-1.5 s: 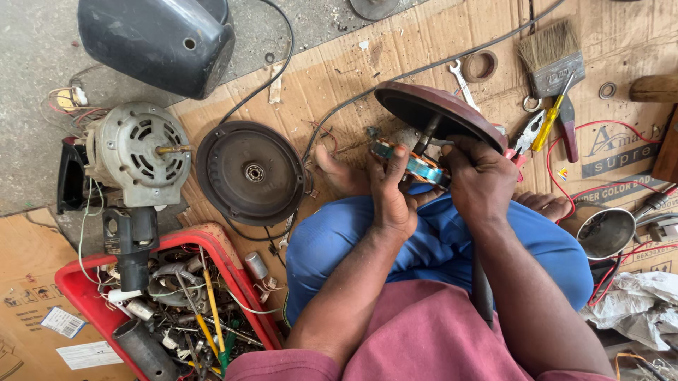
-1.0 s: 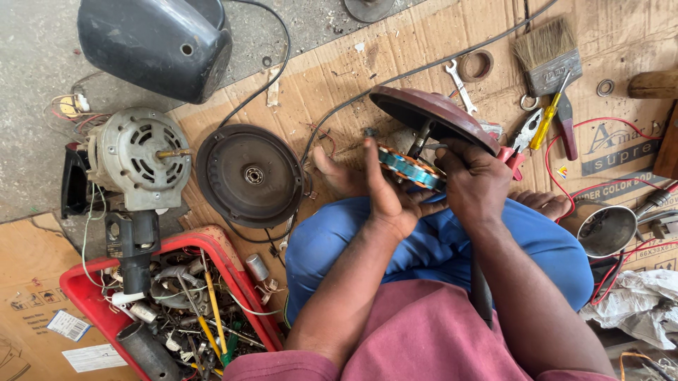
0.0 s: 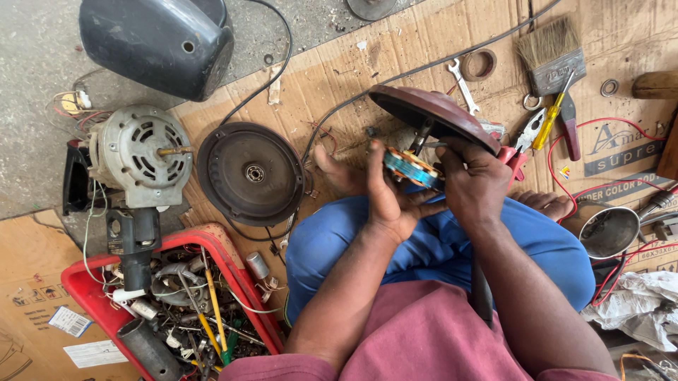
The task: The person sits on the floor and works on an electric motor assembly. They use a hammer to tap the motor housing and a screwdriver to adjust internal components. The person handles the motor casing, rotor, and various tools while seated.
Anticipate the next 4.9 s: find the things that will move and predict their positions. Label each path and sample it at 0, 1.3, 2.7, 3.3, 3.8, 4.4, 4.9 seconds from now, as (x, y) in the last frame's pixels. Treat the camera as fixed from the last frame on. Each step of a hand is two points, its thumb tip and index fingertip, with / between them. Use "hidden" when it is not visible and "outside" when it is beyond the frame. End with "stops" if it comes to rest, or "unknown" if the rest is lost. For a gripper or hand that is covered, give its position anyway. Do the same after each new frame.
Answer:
copper-wound stator in maroon housing: (424, 138) (418, 144) (420, 143) (425, 143) (413, 140) (415, 141) (423, 166)
small pale piece of sandpaper: hidden hidden hidden (469, 168) (627, 155) hidden hidden
left hand: (370, 150)/(418, 153) (382, 149)/(407, 143) (352, 148)/(420, 142) (358, 143)/(420, 137) (360, 143)/(390, 138) (367, 141)/(390, 136) (359, 161)/(409, 130)
right hand: (443, 150)/(445, 141) (438, 155)/(442, 145) (441, 156)/(448, 147) (477, 177)/(475, 166) (629, 158)/(625, 155) (463, 118)/(456, 86) (448, 224)/(447, 114)

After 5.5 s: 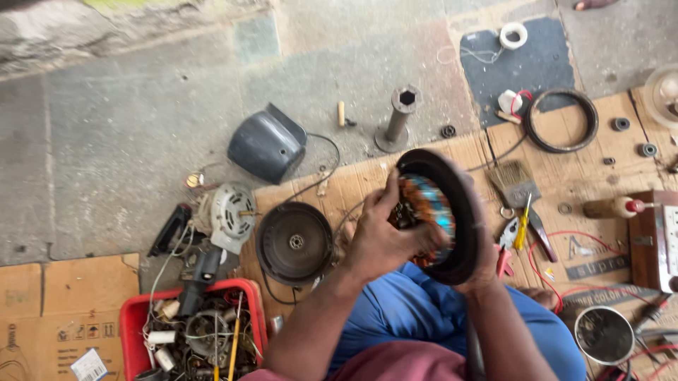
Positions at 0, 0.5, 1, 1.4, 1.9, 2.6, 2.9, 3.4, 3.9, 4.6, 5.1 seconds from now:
copper-wound stator in maroon housing: (434, 217) (442, 170) (483, 10) (437, 36) (418, 69) (409, 71) (408, 70) (407, 74) (408, 71) (403, 76) (405, 79)
metal-handled hammer: (475, 344) (475, 344) (475, 344) (475, 344) (475, 344) (469, 237) (521, 144) (446, 106) (452, 105) (452, 109) (444, 123)
left hand: (430, 235)/(411, 186) (391, 161)/(399, 152) outside/(412, 27) (404, 11)/(395, 45) (391, 57)/(381, 71) (406, 52)/(355, 21) (438, 110)/(373, 23) (436, 118)/(384, 27) (434, 119)/(384, 26) (429, 121)/(380, 30) (428, 123)/(381, 35)
right hand: (468, 231)/(434, 195) (464, 197)/(434, 164) outside (510, 25)/(478, 35) (482, 63)/(460, 64) (462, 240)/(477, 230) (532, 151)/(523, 137) (443, 107)/(450, 66) (452, 101)/(459, 59) (452, 99)/(459, 61) (438, 113)/(447, 72)

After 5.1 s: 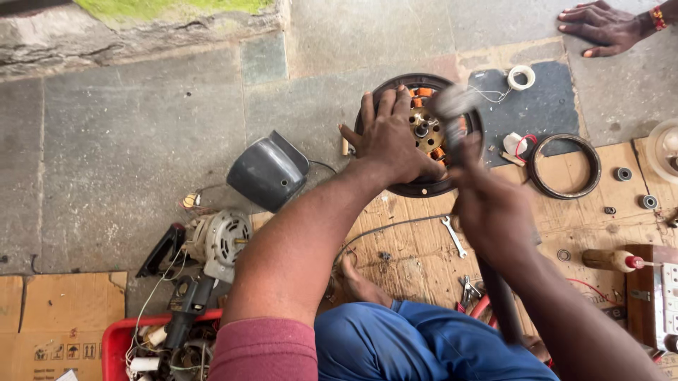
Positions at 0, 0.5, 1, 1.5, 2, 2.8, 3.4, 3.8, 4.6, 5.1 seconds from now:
metal-handled hammer: (479, 201) (484, 200) (517, 293) (442, 335) (440, 307) stops
dark metal rotor ring: (564, 166) (564, 166) (564, 166) (564, 166) (564, 166) (564, 166) (564, 166) (564, 166) (574, 175) (533, 236)
small metal washer: (564, 255) (564, 255) (564, 255) (564, 255) (569, 247) (575, 195) (418, 133) (412, 139) hidden hidden
left hand: (443, 179)/(397, 88) (443, 180)/(396, 90) (442, 177)/(394, 86) (436, 179)/(394, 88) (437, 173)/(391, 89) (438, 182)/(386, 98) (436, 183)/(389, 102) (440, 186)/(386, 101) (440, 174)/(394, 87) (497, 181)/(443, 97)
right hand: (456, 172)/(466, 132) (455, 170)/(461, 136) (493, 279)/(497, 252) (424, 305)/(427, 289) (567, 243)/(571, 239) (574, 194)/(580, 191) (419, 144)/(420, 124) (419, 146)/(416, 134) (549, 191)/(554, 186) (561, 247)/(558, 225)

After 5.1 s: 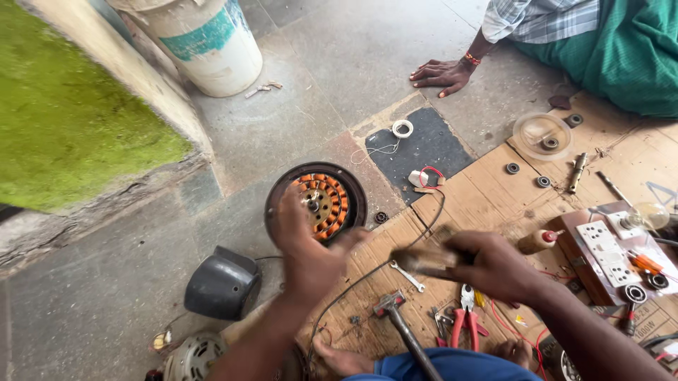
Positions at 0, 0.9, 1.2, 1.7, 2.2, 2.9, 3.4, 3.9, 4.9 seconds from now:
dark metal rotor ring: (432, 260) (420, 299) (432, 284) (415, 295) (333, 274) (299, 208) (300, 209) (303, 209) (297, 206)
left hand: (367, 240)/(301, 193) (334, 316)/(373, 341) (341, 319)/(384, 333) (339, 324)/(371, 345) (285, 275)/(287, 253) (257, 218)/(262, 223) (264, 218)/(252, 209) (266, 220)/(257, 213) (256, 237)/(258, 237)
right hand: (449, 266)/(441, 247) (449, 266)/(439, 239) (430, 271)/(425, 251) (428, 272)/(423, 245) (374, 259)/(380, 231) (334, 189)/(338, 181) (334, 199)/(338, 185) (339, 198)/(342, 185) (366, 219)/(363, 217)

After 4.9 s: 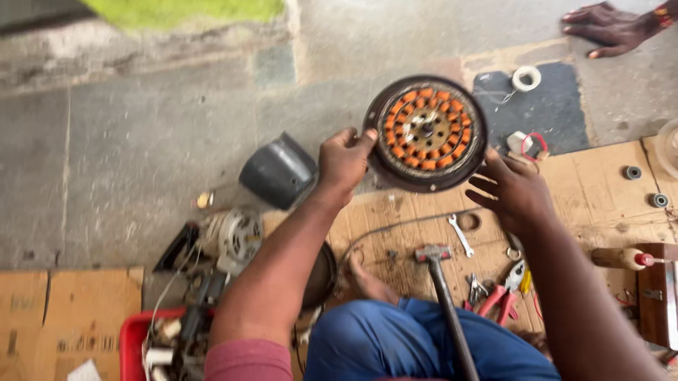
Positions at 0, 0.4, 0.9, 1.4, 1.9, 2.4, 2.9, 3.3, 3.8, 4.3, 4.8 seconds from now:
round maroon motor cover: (320, 275) (320, 275) (292, 261) (289, 265) (354, 267) (416, 301) (483, 299) (578, 299) (654, 326) (517, 308) (436, 222)
left hand: (370, 138)/(368, 140) (261, 247)/(258, 250) (291, 285)/(284, 286) (281, 286)/(277, 280) (327, 289)/(329, 281) (361, 272)/(382, 293) (441, 296)/(436, 264) (373, 151)/(379, 163) (446, 180)/(441, 177) (463, 333)/(463, 291) (397, 244)/(368, 197)
right hand: (486, 170)/(478, 167) (488, 271)/(482, 267) (486, 286)/(485, 283) (482, 286)/(481, 285) (416, 317)/(409, 297) (457, 336)/(459, 311) (555, 322)/(551, 310) (627, 371)/(656, 380) outside (591, 360)/(604, 356) (500, 261)/(488, 257)

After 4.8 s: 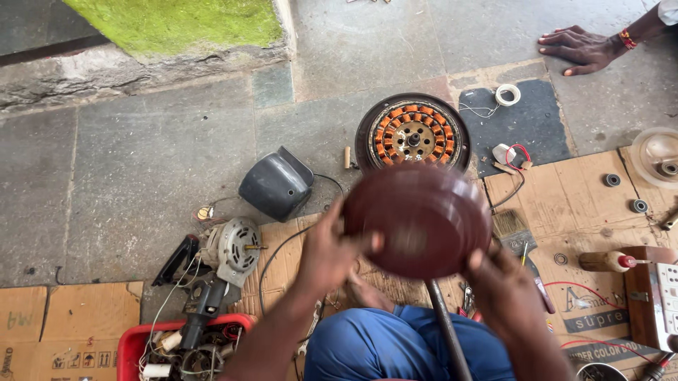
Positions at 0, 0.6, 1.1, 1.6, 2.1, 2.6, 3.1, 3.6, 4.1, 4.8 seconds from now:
round maroon motor cover: (416, 220) (418, 144) (415, 140) (412, 142) (416, 140) (408, 135) (407, 132) (408, 135) (406, 137) (406, 143)
metal-handled hammer: (445, 323) (445, 323) (445, 323) (445, 323) (443, 295) (500, 193) (448, 166) (456, 180) (465, 155) (481, 196)
left hand: (381, 240)/(355, 200) (395, 142)/(369, 150) (394, 138)/(362, 153) (389, 137)/(365, 147) (396, 133)/(364, 131) (442, 163)/(385, 84) (437, 157)/(378, 81) (441, 161)/(379, 85) (439, 162)/(373, 89) (435, 165)/(374, 93)
right hand: (476, 257)/(466, 255) (468, 156)/(467, 153) (465, 150)/(464, 149) (470, 175)/(467, 177) (434, 293)/(440, 283) (488, 185)/(497, 159) (437, 168)/(437, 143) (454, 171)/(449, 153) (452, 155)/(456, 121) (455, 168)/(459, 143)

